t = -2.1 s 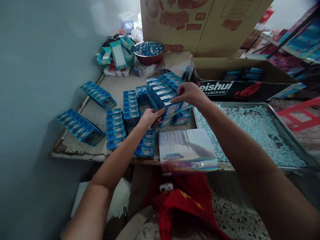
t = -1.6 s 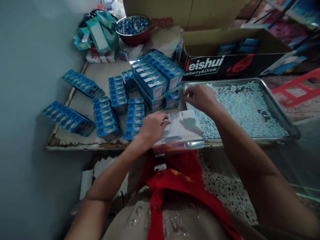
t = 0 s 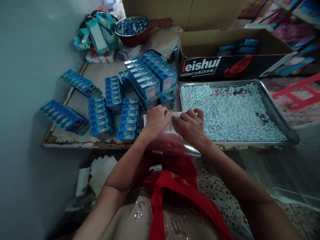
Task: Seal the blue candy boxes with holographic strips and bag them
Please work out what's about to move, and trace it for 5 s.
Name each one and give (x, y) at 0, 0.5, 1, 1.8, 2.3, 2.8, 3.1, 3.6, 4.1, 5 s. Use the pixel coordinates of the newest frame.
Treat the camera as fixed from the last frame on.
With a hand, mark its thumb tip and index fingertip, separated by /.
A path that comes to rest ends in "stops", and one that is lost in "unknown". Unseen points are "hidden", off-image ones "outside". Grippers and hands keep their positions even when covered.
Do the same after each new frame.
holographic sticker sheet: (171, 137) (178, 132) (175, 136) (173, 135) (177, 135) (168, 139) stops
tray of blue candy boxes: (129, 119) (129, 119) (129, 119) (129, 119) (129, 119) (130, 123) (133, 129) (136, 132) stops
holographic strip: hidden hidden hidden hidden (181, 119) (150, 114) (129, 111) (124, 114) (127, 110) (134, 110)
left hand: (167, 112)/(168, 116) (171, 109)/(172, 112) (172, 110)/(172, 114) (169, 110)/(170, 113) (172, 113)/(172, 112) (139, 140)/(119, 130) (146, 148)/(127, 136) (114, 114)/(118, 113) (118, 109)/(118, 115) (126, 113)/(125, 113)
right hand: (176, 119)/(173, 120) (189, 110)/(190, 110) (179, 111)/(179, 115) (178, 116)/(176, 114) (184, 123)/(187, 125) unknown

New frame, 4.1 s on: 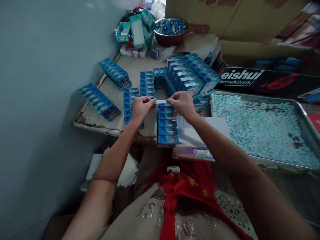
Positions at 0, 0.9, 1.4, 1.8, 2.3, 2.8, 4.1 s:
holographic strip: (175, 115) (177, 110) (178, 107) (168, 106) (161, 109) (161, 110) (164, 111)
left hand: (156, 99)/(154, 105) (157, 106)/(155, 106) (177, 106)/(172, 108) (168, 113)/(162, 116) (154, 110)/(152, 111) (153, 111)/(152, 110) (151, 109)/(157, 108)
right hand: (168, 100)/(168, 104) (170, 104)/(170, 104) (170, 84)/(174, 89) (167, 93)/(174, 92) (167, 107)/(171, 103) (168, 109)/(169, 105) (169, 110)/(170, 109)

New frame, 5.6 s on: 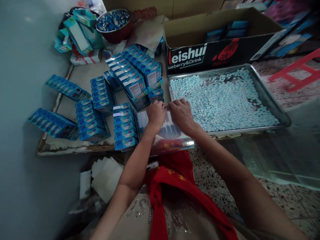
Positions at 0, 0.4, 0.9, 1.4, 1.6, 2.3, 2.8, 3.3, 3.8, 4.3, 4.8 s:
holographic strip: hidden hidden (167, 113) (143, 118) (115, 120) (118, 125) (123, 123) (121, 122) stops
holographic strip: hidden hidden (184, 124) (159, 135) (132, 130) (130, 136) (127, 135) (122, 133) (112, 133) (120, 132) (121, 130)
left hand: (164, 106)/(165, 109) (164, 104)/(165, 107) (152, 100)/(165, 110) (139, 117)/(142, 122) (111, 119)/(111, 124) (114, 125)/(114, 131) (117, 126)/(121, 129) (121, 136)/(119, 138) (106, 134)/(108, 139) (116, 131)/(115, 134) (116, 130)/(118, 132)
right hand: (171, 108)/(168, 107) (173, 116)/(172, 117) (171, 107)/(175, 110) (145, 116)/(151, 119) (119, 118)/(125, 121) (124, 123)/(126, 125) (129, 121)/(130, 122) (110, 112)/(118, 114) (110, 130)/(123, 122) (125, 129)/(125, 125) (126, 129)/(128, 123)

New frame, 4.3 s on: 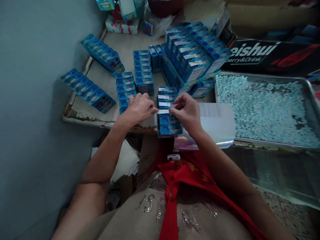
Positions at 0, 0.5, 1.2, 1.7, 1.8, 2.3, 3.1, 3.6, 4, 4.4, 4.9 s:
holographic sticker sheet: (206, 126) (206, 126) (206, 122) (202, 119) (202, 119) (203, 121) (202, 120) (201, 119) (209, 128) stops
holographic strip: hidden hidden hidden hidden hidden hidden hidden (243, 111) (266, 101) (230, 107) (167, 122)
holographic strip: hidden hidden hidden hidden hidden hidden hidden hidden (286, 125) (254, 131) (186, 137)
left hand: (157, 109)/(152, 112) (155, 109)/(154, 111) (221, 103)/(221, 99) (225, 95)/(222, 98) (223, 95)/(221, 99) (227, 96)/(222, 99) (228, 95)/(225, 98) (223, 94)/(221, 97) (264, 81)/(242, 100) (235, 111)/(215, 115) (160, 120)/(155, 124)
right hand: (172, 110)/(175, 105) (170, 109)/(174, 104) (224, 105)/(221, 97) (235, 100)/(226, 97) (233, 104)/(226, 96) (236, 105)/(230, 106) (236, 108)/(231, 108) (250, 111)/(248, 114) (275, 101)/(276, 108) (244, 110)/(249, 118) (174, 120)/(179, 125)

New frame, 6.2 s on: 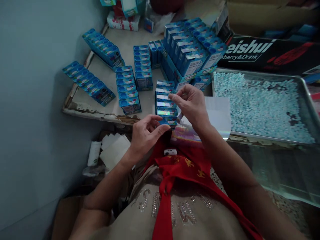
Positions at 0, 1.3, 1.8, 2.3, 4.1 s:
tray of blue candy boxes: (166, 105) (166, 105) (166, 105) (164, 107) (137, 45)
tray of blue candy boxes: (142, 67) (142, 67) (142, 67) (142, 67) (108, 73)
holographic strip: (179, 119) (161, 121) (164, 123) (163, 124) hidden
left hand: (168, 123)/(162, 121) (157, 120)/(150, 126) (134, 102)/(118, 87) (136, 109)/(106, 95) (117, 99)/(47, 64)
right hand: (165, 94)/(177, 100) (164, 117)/(173, 109) (162, 136)/(179, 108) (161, 131)/(175, 108) (142, 76)/(145, 60)

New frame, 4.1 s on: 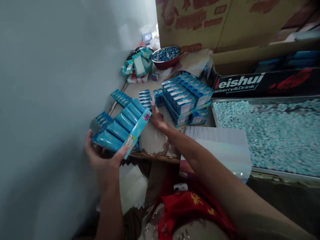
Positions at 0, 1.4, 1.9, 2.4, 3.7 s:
holographic sticker sheet: (218, 153) (213, 144) (212, 147) (220, 153) (235, 150)
tray of blue candy boxes: (122, 129) (159, 127) stops
left hand: (127, 146)/(92, 131) (194, 137)/(186, 129) (200, 140)/(197, 133) (201, 130)/(201, 131) (205, 121)/(201, 120)
right hand: (151, 116)/(153, 104) (246, 145)/(247, 140) (250, 150)/(251, 138) (269, 146)/(265, 147) unknown

